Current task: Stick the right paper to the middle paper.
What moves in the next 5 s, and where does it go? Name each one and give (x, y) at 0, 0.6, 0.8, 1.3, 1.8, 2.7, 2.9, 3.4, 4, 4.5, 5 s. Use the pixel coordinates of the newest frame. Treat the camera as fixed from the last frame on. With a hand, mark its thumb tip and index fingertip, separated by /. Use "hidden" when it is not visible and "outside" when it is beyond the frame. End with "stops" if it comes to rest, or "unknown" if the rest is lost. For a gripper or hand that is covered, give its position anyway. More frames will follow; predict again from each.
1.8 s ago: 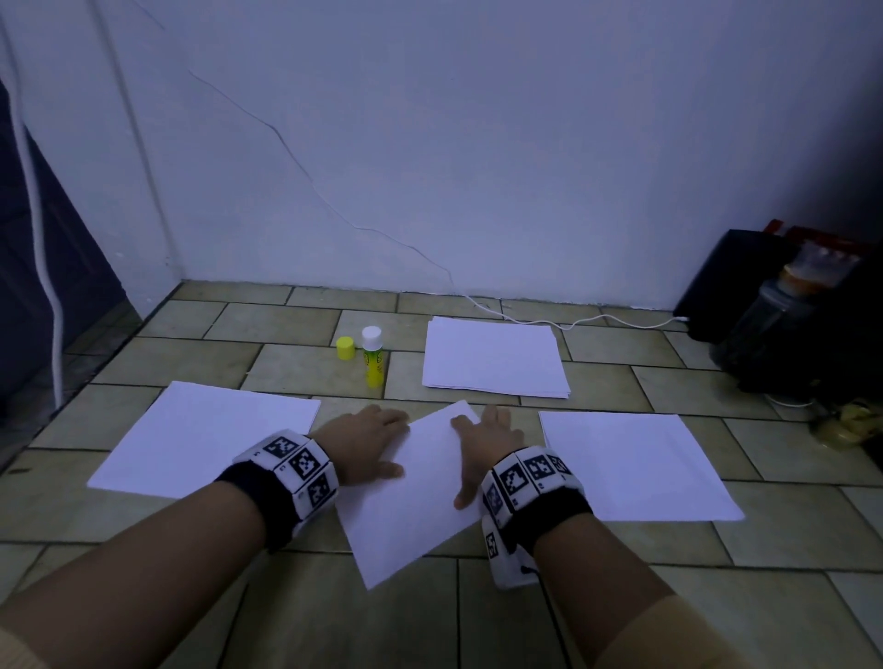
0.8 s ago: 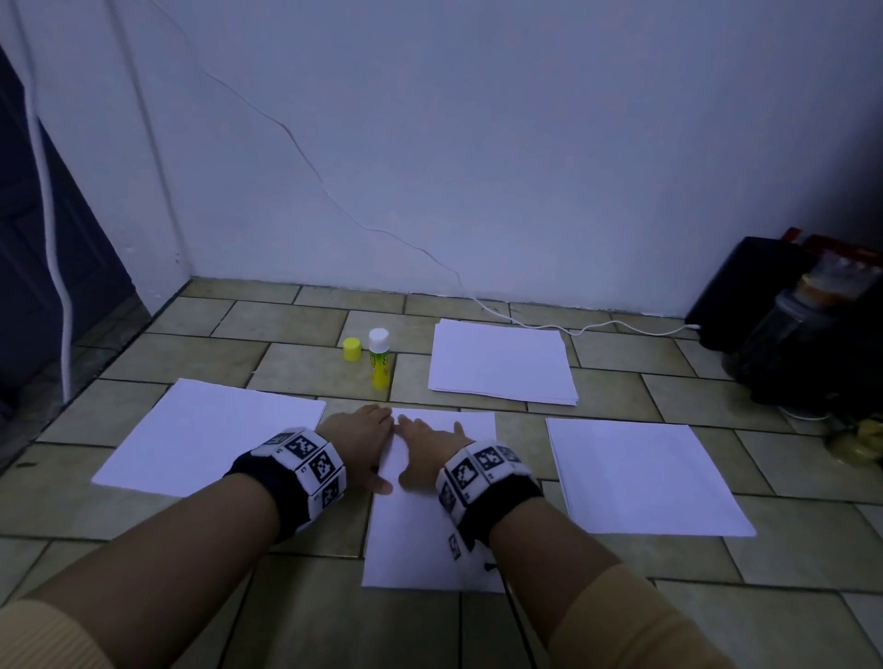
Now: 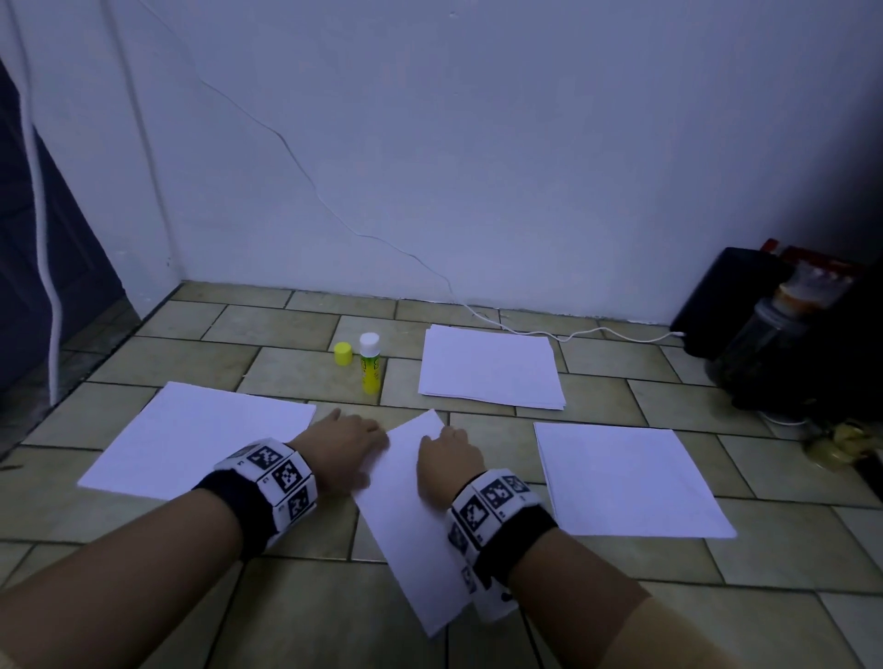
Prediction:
white paper sheet: (425, 510) (431, 473) (419, 476) (424, 478) (417, 499) (427, 500) (428, 509) (431, 490) (432, 464) stops
left hand: (375, 474)/(392, 438) (366, 518)/(365, 420) (365, 517)/(361, 421) (376, 498)/(354, 436) (388, 472)/(378, 454) (395, 509)/(383, 418) (397, 458)/(386, 426) (390, 501)/(375, 431) (374, 501)/(370, 421) (372, 510)/(365, 414) (372, 511)/(366, 415)
right hand: (431, 468)/(431, 450) (373, 482)/(367, 424) (421, 461)/(421, 417) (455, 470)/(488, 422) (441, 459)/(440, 434) (438, 474)/(458, 416) (438, 471)/(450, 427) (380, 493)/(390, 427) (479, 510)/(493, 414) (482, 504)/(488, 395) (482, 499)/(493, 394)

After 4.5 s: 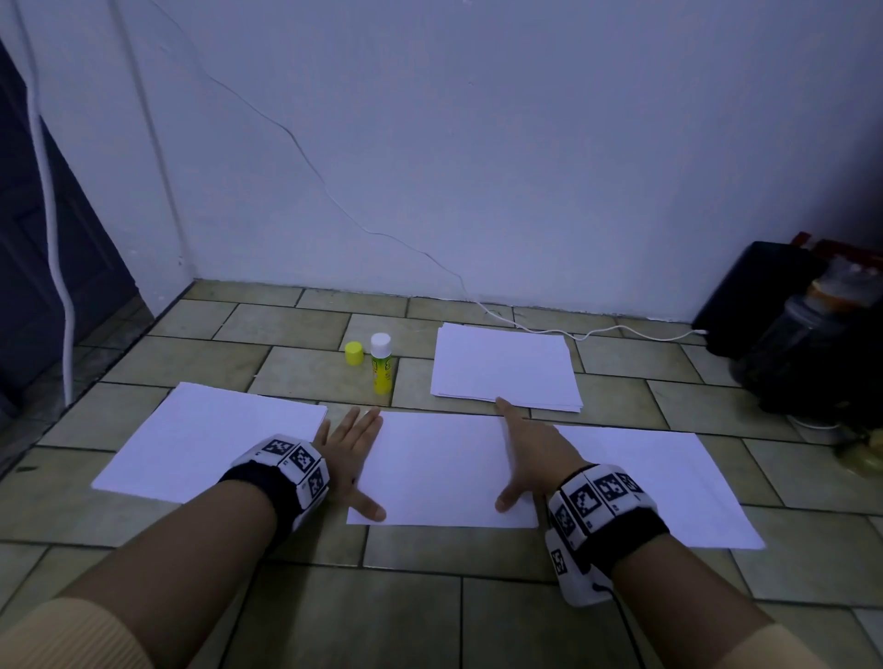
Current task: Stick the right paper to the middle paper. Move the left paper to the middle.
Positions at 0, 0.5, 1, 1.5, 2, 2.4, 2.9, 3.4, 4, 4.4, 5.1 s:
white paper sheet: (441, 466) (442, 466) (449, 465) (518, 335) (500, 359) (504, 366) stops
left hand: (383, 514)/(376, 415) (384, 514)/(377, 416) (385, 520)/(373, 412) (400, 518)/(378, 413) (388, 523)/(378, 414) (392, 526)/(380, 415) (395, 537)/(379, 414) (382, 514)/(375, 419) (336, 485)/(315, 402) (281, 486)/(258, 438) (249, 435)/(252, 425)
right hand: (495, 509)/(502, 396) (496, 504)/(507, 396) (506, 481)/(496, 448) (576, 359)/(569, 324) (547, 376)/(541, 358) (542, 390)/(541, 368) (542, 393)/(569, 370) (531, 529)/(598, 447) (527, 548)/(596, 446) stops

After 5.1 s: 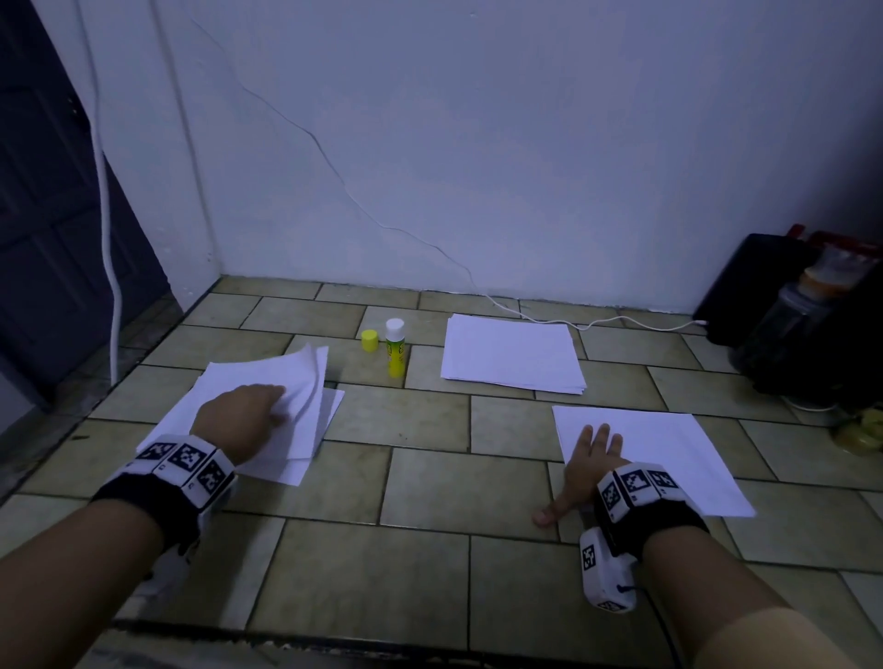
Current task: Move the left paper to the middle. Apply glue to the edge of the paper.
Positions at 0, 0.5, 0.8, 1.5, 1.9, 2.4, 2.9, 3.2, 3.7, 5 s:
white paper sheet: (246, 410) (244, 410) (250, 415) (266, 419) (265, 419) (259, 421) (286, 432) (293, 436) (323, 431) (442, 447)
left hand: (276, 409)/(278, 402) (284, 403)/(314, 392) (263, 397)/(302, 377) (320, 464)/(315, 414) (316, 446)/(304, 424) (289, 407)/(281, 420) (346, 411)/(334, 421) (352, 448)/(352, 445) (362, 465)/(370, 425) (284, 436)/(290, 424)
right hand: (533, 516)/(598, 426) (533, 518)/(596, 426) (534, 517)/(596, 426) (545, 437)/(579, 436) (535, 397)/(542, 409) (321, 501)/(316, 460) (345, 465)/(341, 459) (361, 430)/(373, 419) (394, 427)/(415, 403) (482, 446)/(488, 410)

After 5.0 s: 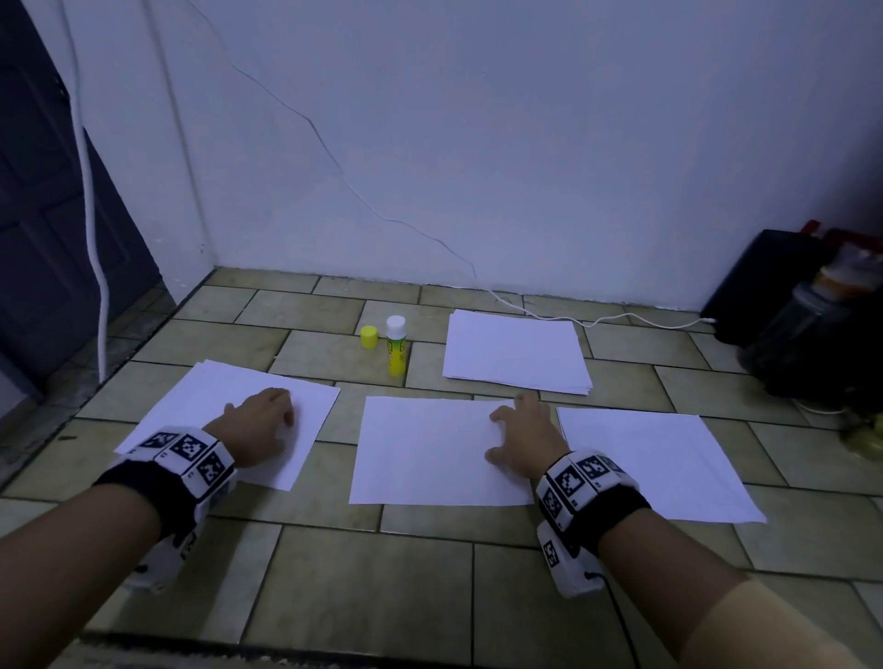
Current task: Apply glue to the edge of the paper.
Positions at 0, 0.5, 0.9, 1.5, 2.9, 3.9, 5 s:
yellow glue stick: (396, 345) (396, 345) (397, 347) (449, 369) (543, 433) (453, 365) (528, 430)
left hand: (280, 437)/(287, 424) (428, 493)/(428, 421) (424, 498)/(426, 426) (428, 495)/(449, 436) (429, 468)/(414, 434) (424, 471)/(413, 430) (431, 465)/(470, 440)
right hand: (486, 449)/(491, 411) (452, 441)/(471, 406) (388, 370)/(410, 327) (449, 380)/(453, 353) (540, 444)/(541, 420) (446, 370)/(454, 356) (524, 439)/(521, 419)

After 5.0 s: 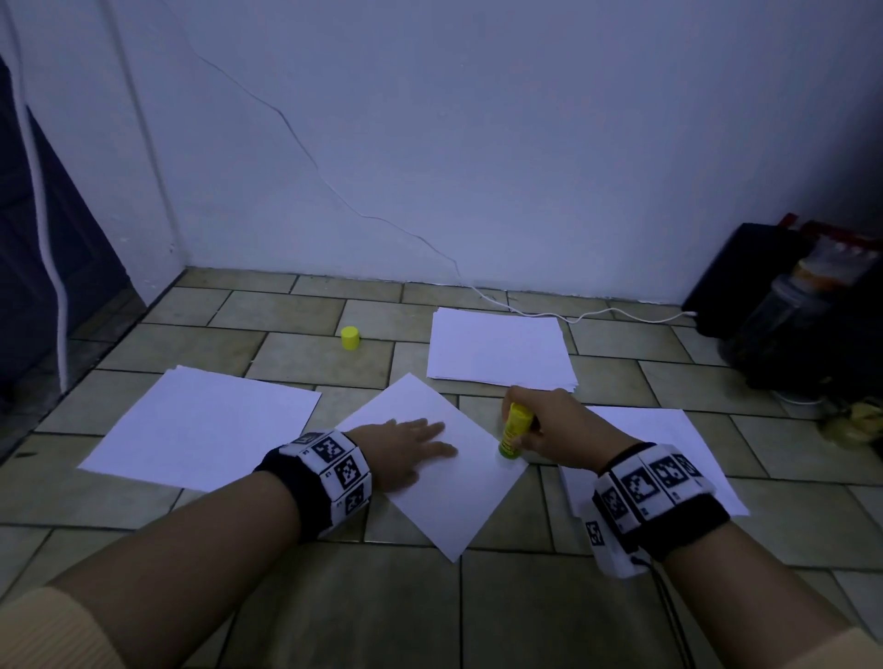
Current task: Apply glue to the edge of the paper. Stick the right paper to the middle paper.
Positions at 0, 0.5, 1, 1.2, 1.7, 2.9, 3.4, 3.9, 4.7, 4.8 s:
white paper sheet: (426, 458) (414, 465) (414, 466) (413, 463) (408, 481) (439, 462) (435, 462) (449, 449) (423, 441) (423, 441)
yellow glue stick: (515, 432) (498, 376) (456, 385) (476, 411) (496, 415) (431, 387) (520, 423) (531, 333) (379, 346) (379, 346)
left hand: (416, 469)/(456, 442) (415, 480)/(425, 434) (417, 483)/(423, 435) (414, 466)/(433, 425) (411, 480)/(433, 420) (415, 454)/(393, 420) (382, 453)/(400, 408) (374, 471)/(385, 415) (375, 474)/(377, 413) (374, 473)/(376, 411)
right hand: (510, 441)/(507, 421) (492, 380)/(499, 362) (458, 384)/(458, 369) (479, 412)/(476, 392) (490, 421)/(494, 398) (433, 394)/(432, 373) (516, 433)/(510, 411) (531, 336)/(542, 337) (384, 359)/(386, 337) (384, 359)/(385, 337)

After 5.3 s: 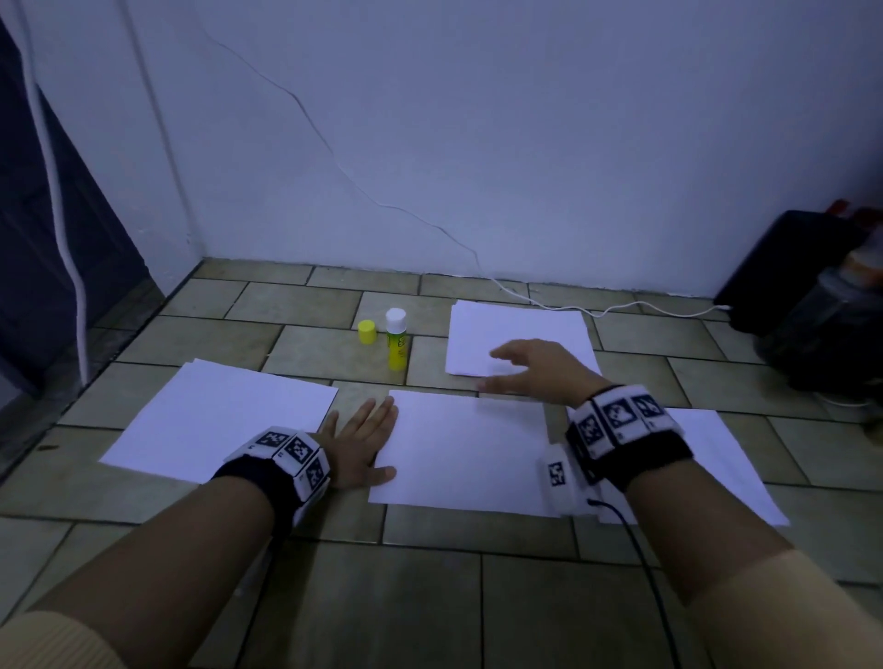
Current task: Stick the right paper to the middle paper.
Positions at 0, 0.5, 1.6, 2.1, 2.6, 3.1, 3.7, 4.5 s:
white paper sheet: (690, 459) (676, 466) (499, 449) (489, 446) (489, 447) (490, 448) (490, 448) (472, 449)
left hand: (392, 472)/(393, 408) (398, 497)/(394, 410) (400, 500)/(392, 410) (400, 499)/(393, 411) (400, 500)/(393, 411) (400, 500)/(392, 411) (400, 502)/(391, 410) (404, 514)/(392, 401)
right hand: (476, 385)/(491, 350) (599, 521)/(629, 417) (475, 458)/(476, 382) (425, 449)/(454, 402) (430, 447)/(458, 403) (427, 457)/(455, 402) (427, 459)/(454, 402) (434, 439)/(448, 418)

